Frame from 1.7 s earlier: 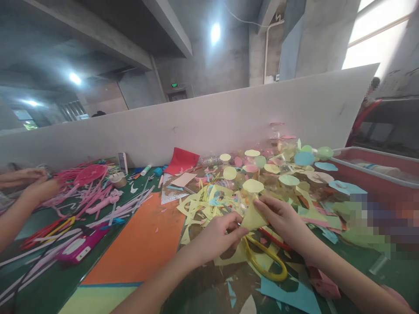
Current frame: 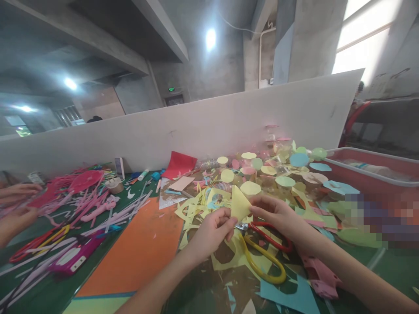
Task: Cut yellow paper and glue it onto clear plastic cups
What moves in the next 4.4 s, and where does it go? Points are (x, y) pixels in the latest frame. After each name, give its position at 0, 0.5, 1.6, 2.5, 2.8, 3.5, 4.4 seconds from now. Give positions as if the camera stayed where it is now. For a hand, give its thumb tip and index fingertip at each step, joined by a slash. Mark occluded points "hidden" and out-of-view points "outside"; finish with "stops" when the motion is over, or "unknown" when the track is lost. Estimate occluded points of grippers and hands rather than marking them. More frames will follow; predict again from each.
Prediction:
folded yellow paper piece: (240, 205) (239, 207) (234, 211) (238, 216) (237, 214) (238, 211) (236, 208)
right hand: (248, 206)/(247, 212) (245, 211)/(250, 219) (246, 219)/(249, 216) (243, 227)/(242, 219) (244, 224)/(251, 226) (243, 226)/(253, 227) (245, 217)/(243, 207)

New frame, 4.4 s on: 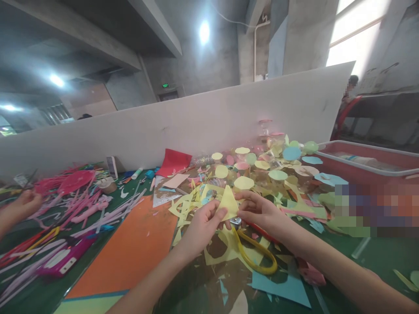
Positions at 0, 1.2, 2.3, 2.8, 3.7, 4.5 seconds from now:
folded yellow paper piece: (228, 203) (233, 204) (235, 203) (234, 204) (225, 225) (226, 230)
left hand: (228, 207)/(228, 218) (232, 216)/(233, 219) (231, 214)/(230, 215) (230, 215)/(230, 216) (236, 221)/(234, 228) (222, 204)/(230, 213)
right hand: (237, 212)/(236, 202) (235, 212)/(238, 226) (236, 212)/(238, 228) (236, 212)/(242, 231) (234, 233)/(245, 250) (232, 225)/(245, 247)

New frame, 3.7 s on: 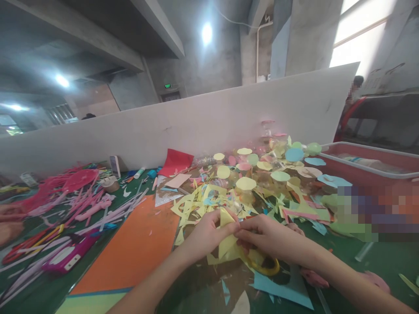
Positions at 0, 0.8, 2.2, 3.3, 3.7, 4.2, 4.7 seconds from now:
folded yellow paper piece: (227, 225) (228, 230) (233, 206) (218, 196) (216, 196) (212, 192) (200, 185)
yellow and red handled scissors: (251, 245) (251, 245) (251, 245) (249, 236) (249, 235) (247, 223) (246, 218)
left hand: (238, 221)/(236, 228) (224, 204)/(231, 213) (226, 209)/(226, 216) (217, 199)/(215, 207) (216, 199)/(212, 207) (210, 194)/(209, 202) (199, 188)/(200, 193)
right hand: (236, 233)/(247, 250) (234, 225)/(247, 247) (244, 206)/(250, 214) (243, 236)/(254, 229) (249, 239)/(256, 232) (252, 228)/(252, 222) (242, 221)/(251, 211)

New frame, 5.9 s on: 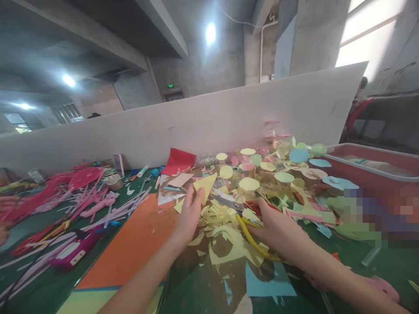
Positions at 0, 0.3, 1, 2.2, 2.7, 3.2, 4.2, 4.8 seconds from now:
right hand: (246, 224)/(258, 219) (247, 225)/(258, 219) (249, 219)/(257, 213) (240, 219)/(255, 221) (239, 217)/(250, 219) (242, 212)/(251, 214) (237, 225)/(248, 223) (237, 223)/(248, 224)

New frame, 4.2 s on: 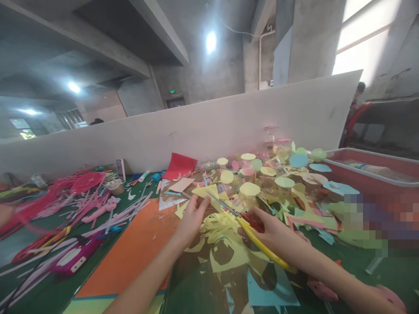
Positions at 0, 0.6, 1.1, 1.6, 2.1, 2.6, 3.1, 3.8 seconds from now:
left hand: (209, 196)/(208, 199) (216, 200)/(211, 208) (215, 199)/(214, 202) (211, 197)/(209, 204) (213, 199)/(210, 204) (214, 199)/(211, 202) (217, 203)/(215, 204) (220, 205)/(219, 208)

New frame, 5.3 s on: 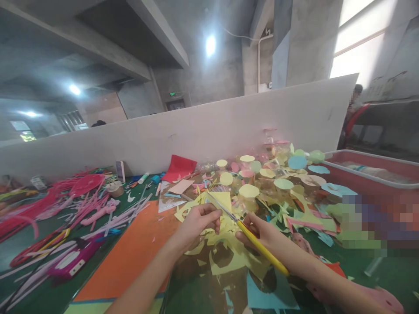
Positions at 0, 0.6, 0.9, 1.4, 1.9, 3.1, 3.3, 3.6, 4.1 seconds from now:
folded yellow paper piece: (221, 202) hidden hidden hidden (226, 215) (210, 198) (209, 196) (206, 194) (206, 196)
yellow and red handled scissors: (247, 231) (247, 233) (246, 230) (253, 221) (255, 218) (253, 219) stops
left hand: (224, 212)/(217, 221) (229, 219)/(223, 227) (227, 218)/(222, 226) (211, 200)/(206, 209) (222, 219)/(231, 212) (210, 199)/(213, 198) (209, 199)/(211, 198) (210, 198)/(211, 196) (208, 197)/(204, 198)
right hand: (234, 236)/(249, 235) (233, 237)/(247, 237) (231, 236)/(246, 238) (235, 220)/(250, 228) (238, 219)/(249, 224) (238, 220)/(252, 227) (237, 223)/(253, 228) (238, 225)/(254, 229) (240, 222)/(254, 229)

